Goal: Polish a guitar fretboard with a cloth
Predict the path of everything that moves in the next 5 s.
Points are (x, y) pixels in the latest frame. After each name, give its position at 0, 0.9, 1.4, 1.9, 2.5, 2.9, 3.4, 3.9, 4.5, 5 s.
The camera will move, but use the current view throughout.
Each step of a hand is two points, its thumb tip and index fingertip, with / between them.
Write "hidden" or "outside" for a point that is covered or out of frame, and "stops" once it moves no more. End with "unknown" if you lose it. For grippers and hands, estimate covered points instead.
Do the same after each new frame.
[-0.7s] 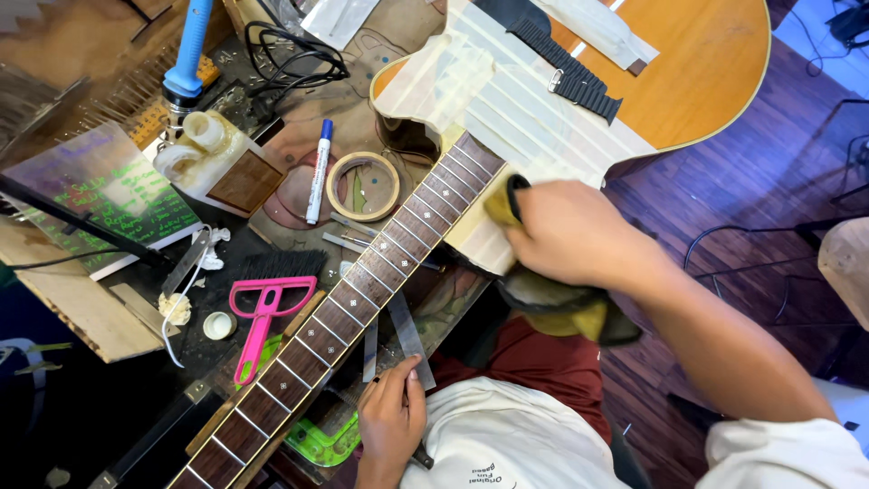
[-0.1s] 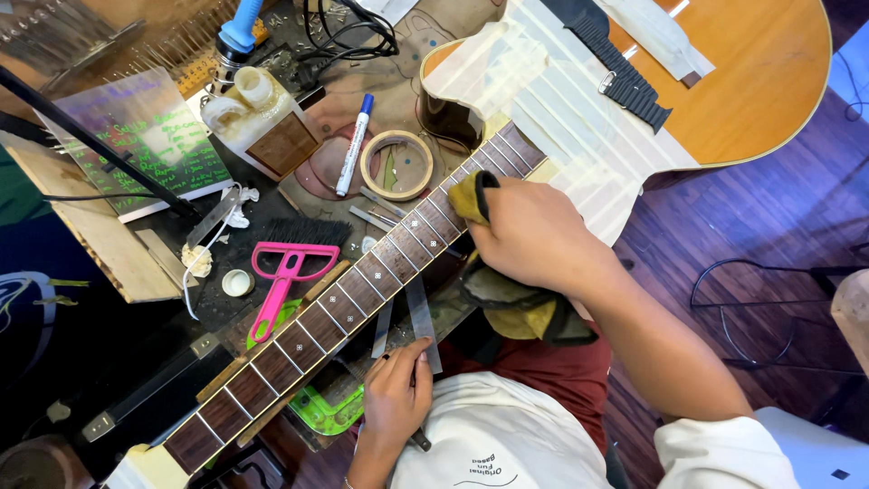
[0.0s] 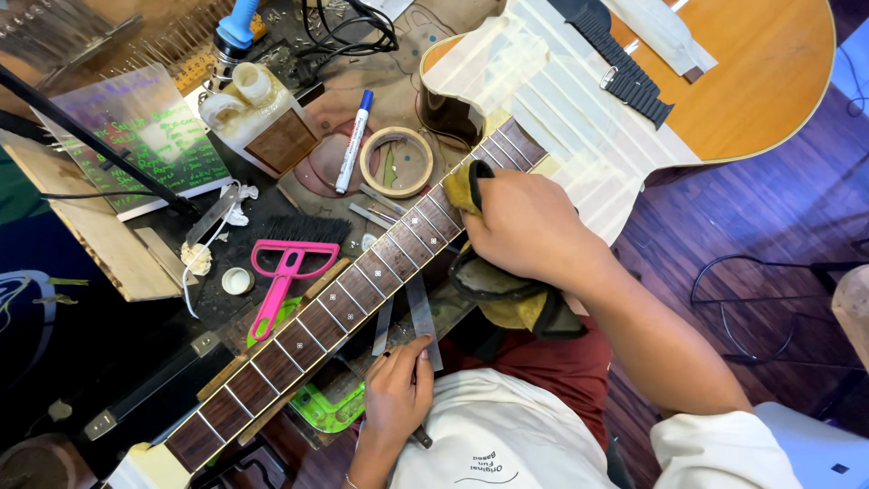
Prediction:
yellow cloth with black trim: (508, 278) (233, 103) outside outside outside stops
white bottle cap: (236, 281) (236, 281) (236, 281) (236, 281) (236, 281) (236, 281) (239, 180) (244, 34) (257, 79) (261, 72)
left hand: (422, 354)/(429, 342) (420, 356)/(428, 344) (420, 360)/(429, 347) (419, 361)/(428, 347) (419, 359)/(428, 345) (415, 359)/(424, 346) (409, 363)/(418, 350) stops
right hand: (478, 215)/(500, 227) (312, 44)/(316, 9) outside outside (333, 149)/(344, 146) (302, 215)/(305, 209) (241, 269)/(249, 276) (264, 54)/(223, 19) (270, 78)/(240, 82) (271, 95)/(252, 72)

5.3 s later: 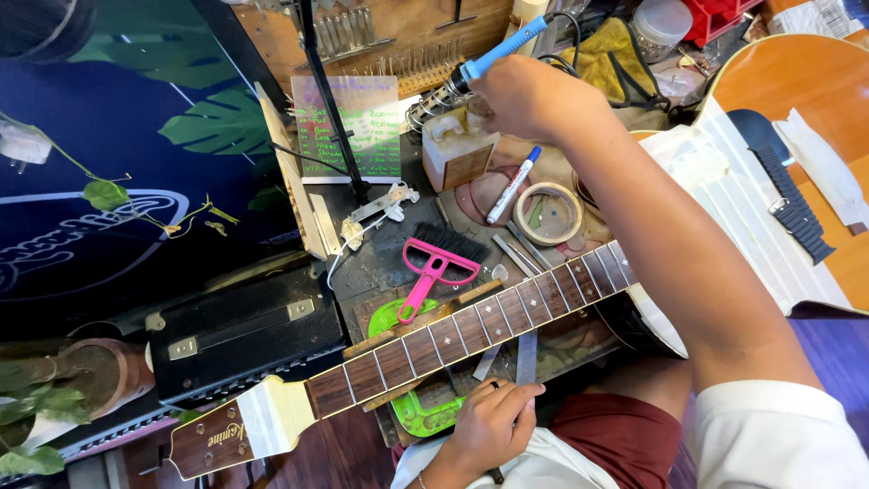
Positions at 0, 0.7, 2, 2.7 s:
right hand: (484, 129)/(496, 114) (464, 93)/(508, 114) (499, 247)/(495, 226) (509, 212)/(512, 207)

